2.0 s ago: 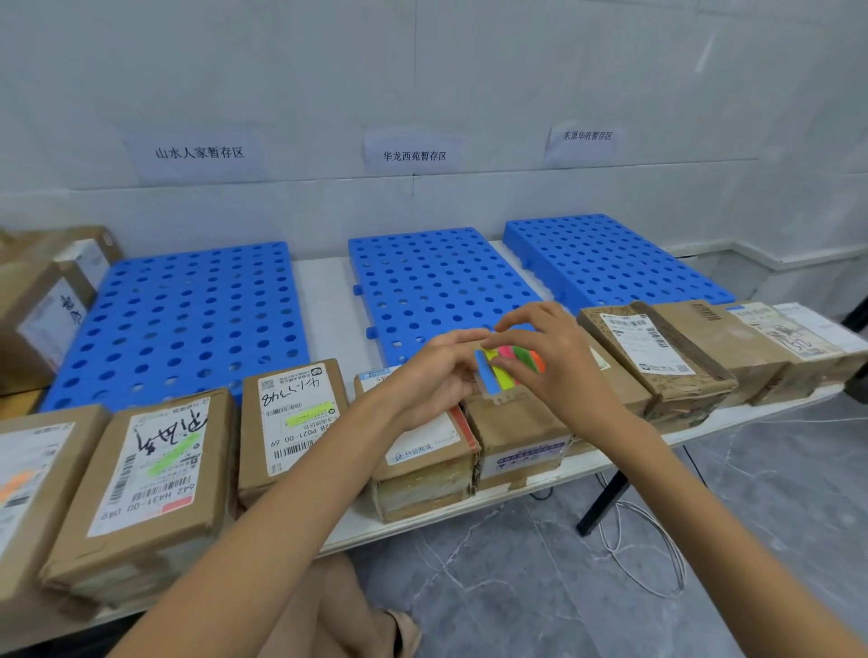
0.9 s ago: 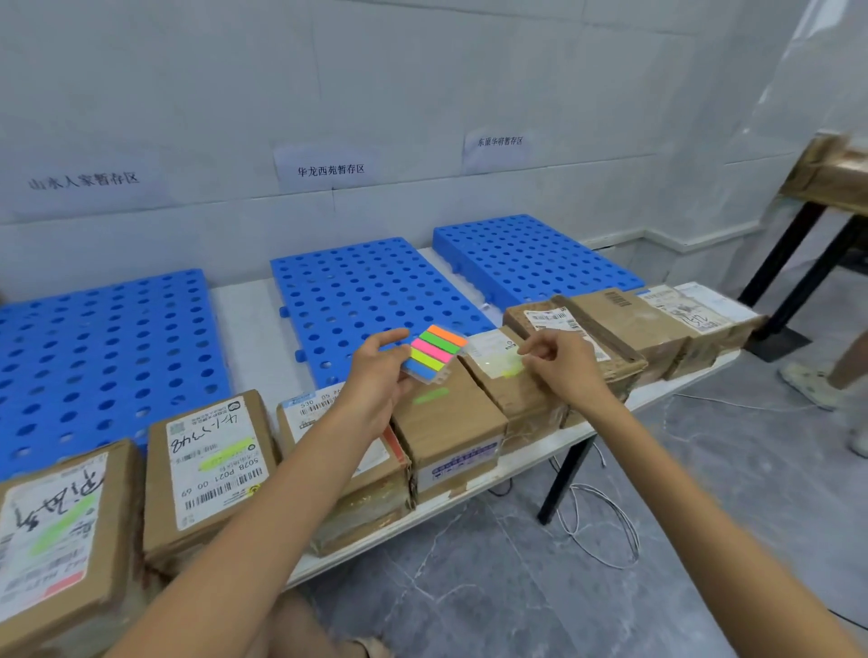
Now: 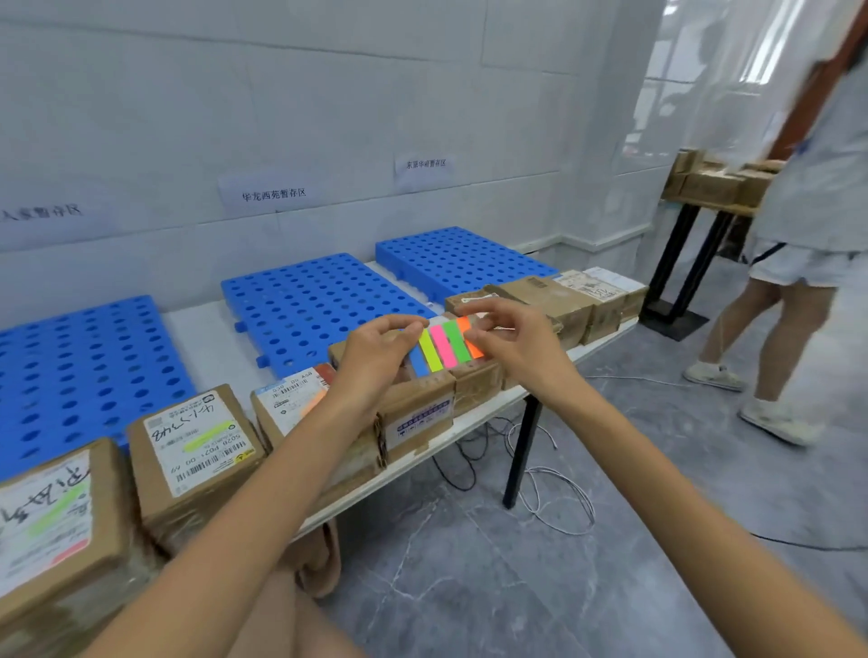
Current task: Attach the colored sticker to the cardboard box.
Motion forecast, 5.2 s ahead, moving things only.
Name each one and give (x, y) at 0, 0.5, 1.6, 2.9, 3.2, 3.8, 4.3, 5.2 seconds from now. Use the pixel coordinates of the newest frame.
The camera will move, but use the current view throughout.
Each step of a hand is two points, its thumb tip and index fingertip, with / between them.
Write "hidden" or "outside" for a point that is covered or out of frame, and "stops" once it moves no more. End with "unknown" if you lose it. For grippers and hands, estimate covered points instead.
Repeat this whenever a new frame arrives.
pad of multicolored sticky tabs: (445, 346) (460, 289) (448, 114) (500, 153) (494, 156) (488, 157) (451, 222) (482, 223)
orange sticker: hidden hidden hidden hidden hidden hidden (505, 243) (515, 313)
left hand: (418, 323)/(426, 325) (451, 280)/(456, 276) (436, 107)/(441, 115) (490, 148)/(489, 142) (483, 152)/(482, 147) (475, 159)/(473, 155) (441, 216)/(432, 222) (467, 221)/(467, 214)
right hand: (467, 332)/(458, 313) (484, 280)/(493, 276) (467, 94)/(464, 96) (501, 145)/(495, 145) (497, 153)/(502, 145) (496, 149)/(498, 146) (511, 241)/(504, 231) (499, 252)/(487, 253)

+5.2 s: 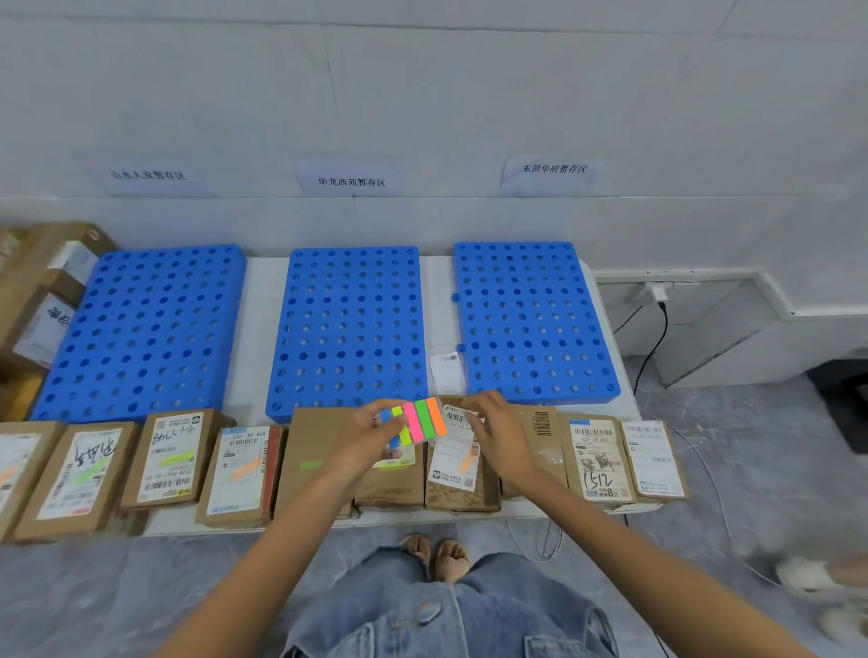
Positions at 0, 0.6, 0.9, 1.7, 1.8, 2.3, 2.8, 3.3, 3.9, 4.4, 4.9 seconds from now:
pad of multicolored sticky tabs: (418, 422) (442, 424) (454, 427) (446, 411) (454, 413) (492, 403) (542, 407) (567, 418) (552, 403) (596, 423) (620, 432)
green sticker: hidden hidden hidden (527, 430) (535, 443) (537, 453) (542, 451) (542, 451) (542, 451) hidden hidden
yellow sticker: hidden hidden hidden hidden hidden hidden hidden hidden (620, 441) (611, 461) (611, 463)
left hand: (406, 411)/(411, 403) (439, 410)/(446, 404) (453, 413)/(457, 406) (437, 409)/(440, 403) (445, 409)/(446, 403) (484, 396)/(487, 393) (528, 394)/(542, 382) (556, 401)/(572, 394) (540, 389)/(539, 381) (578, 409)/(588, 403) (612, 411)/(616, 409)
right hand: (470, 414)/(461, 404) (455, 420)/(459, 411) (469, 419)/(461, 407) (538, 430)/(541, 422) (545, 440)/(544, 434) (546, 441)/(556, 435) (538, 403)/(531, 380) (556, 413)/(564, 406) (625, 439)/(627, 429) (618, 453)/(621, 443) (631, 425)/(623, 404)

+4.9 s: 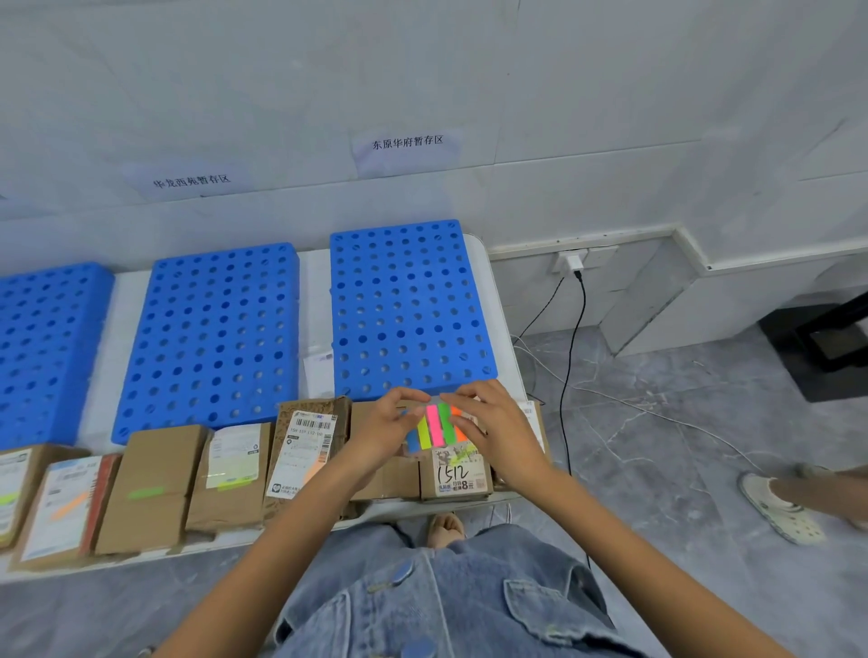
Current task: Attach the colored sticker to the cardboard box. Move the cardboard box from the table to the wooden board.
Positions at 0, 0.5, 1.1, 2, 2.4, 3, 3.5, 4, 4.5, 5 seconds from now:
pad of multicolored sticky tabs: (435, 426) (449, 425) (429, 415) (396, 430) (368, 430) (5, 441) outside outside outside outside
orange sticker: hidden hidden (487, 426) (520, 455) hidden hidden hidden hidden hidden hidden
left hand: (422, 404)/(430, 401) (435, 404)/(442, 400) (409, 399)/(416, 393) (378, 419)/(385, 409) (351, 414)/(356, 413) outside outside outside outside outside
right hand: (452, 416)/(443, 393) (471, 417)/(475, 411) (499, 424)/(509, 425) (533, 452)/(540, 447) (459, 397)/(451, 393) (15, 428)/(26, 404) outside outside outside outside

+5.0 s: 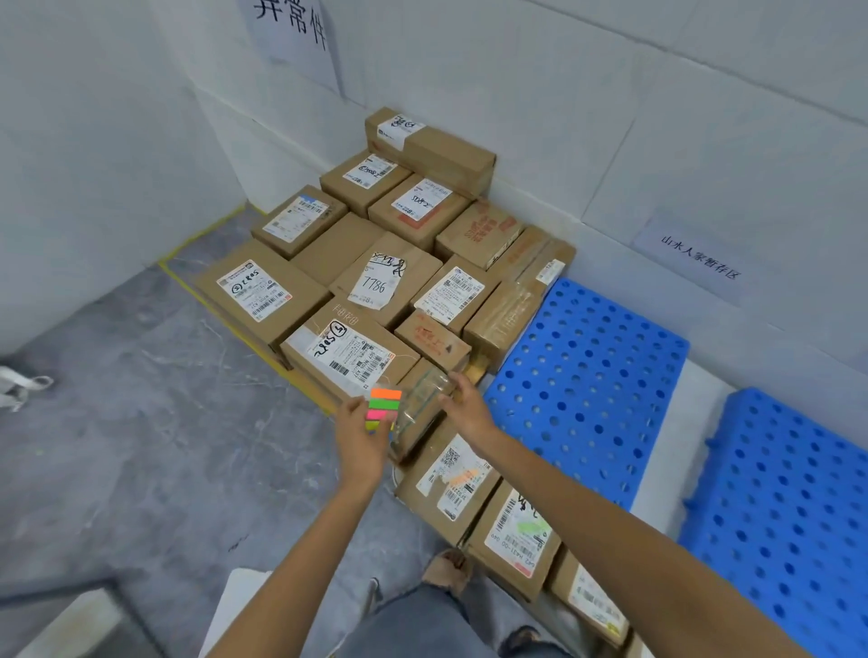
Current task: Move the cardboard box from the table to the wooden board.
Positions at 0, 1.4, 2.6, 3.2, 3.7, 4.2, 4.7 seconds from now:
pad of multicolored sticky tabs: (382, 410) (692, 561) (784, 637) (770, 620) (683, 624) (686, 627) (596, 504)
taped cardboard box with printed label: (418, 406) (777, 580) outside outside outside outside (653, 533)
left hand: (391, 415)/(387, 412) (709, 575)/(706, 577) (789, 614)/(789, 603) (750, 590)/(761, 591) (683, 630)/(686, 613) (684, 633)/(693, 626) (594, 511)/(604, 502)
right hand: (439, 395)/(446, 373) (782, 555)/(831, 504) (816, 645)/(795, 610) outside outside outside/(795, 651) (656, 549)/(656, 498)

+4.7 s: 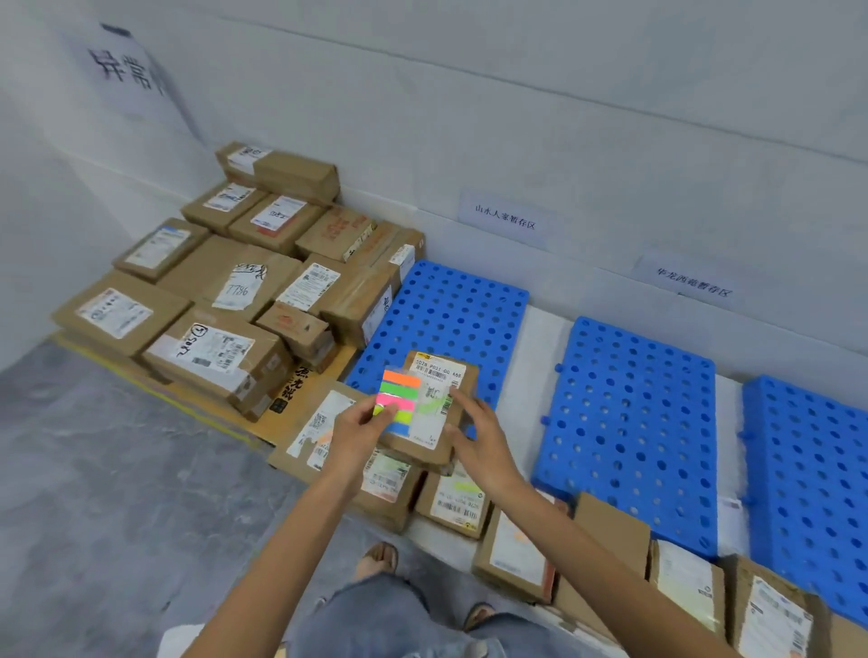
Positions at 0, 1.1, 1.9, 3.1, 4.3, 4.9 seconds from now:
pad of multicolored sticky tabs: (396, 402) (233, 348) (285, 305) (435, 328) (446, 441) (447, 450)
taped cardboard box with printed label: (429, 406) (278, 368) (269, 387) stops
cardboard box with handwritten label: (359, 303) (359, 303) (359, 303) (451, 320) (461, 474) (461, 474)
left hand: (394, 408)/(402, 399) (232, 350)/(239, 341) (283, 305)/(291, 301) (432, 329)/(440, 319) (449, 426)/(456, 422) (464, 427)/(467, 430)
right hand: (452, 427)/(451, 390) (294, 401)/(295, 370) (357, 327)/(357, 318) (464, 319)/(485, 297) (465, 438)/(463, 423) (455, 440)/(461, 439)

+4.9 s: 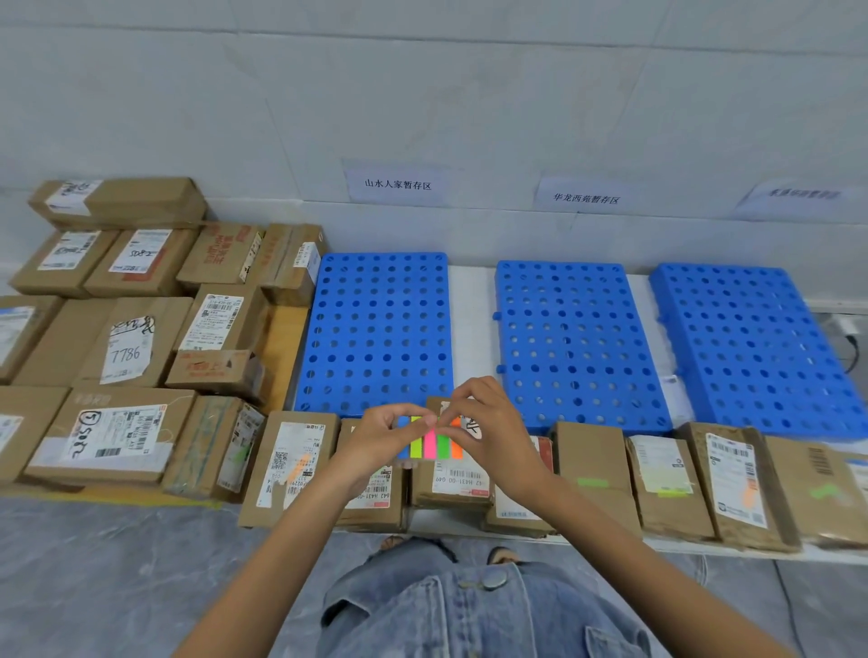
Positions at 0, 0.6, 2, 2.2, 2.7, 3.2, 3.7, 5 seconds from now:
pad of multicolored sticky tabs: (430, 440) (406, 449) (253, 304) (247, 312) (180, 353) (166, 310) (379, 424) (426, 415)
cardboard box with handwritten label: (453, 464) (453, 464) (269, 301) (270, 307) (275, 318) stops
small cardboard box with red print: (217, 372) (217, 372) (217, 372) (217, 372) (229, 373) (221, 347) (420, 403) (449, 464)
left hand: (438, 411)/(442, 412) (399, 434)/(402, 434) (244, 292)/(246, 294) (238, 302)/(241, 304) (163, 344)/(172, 348) (141, 299)/(150, 305) (368, 412)/(375, 416) (422, 422)/(436, 387)
right hand: (434, 427)/(440, 424) (473, 443)/(477, 447) (281, 330)/(306, 295) (280, 344)/(300, 300) (250, 362)/(250, 357) (246, 333)/(255, 324) (458, 389)/(463, 376) (429, 413)/(417, 392)

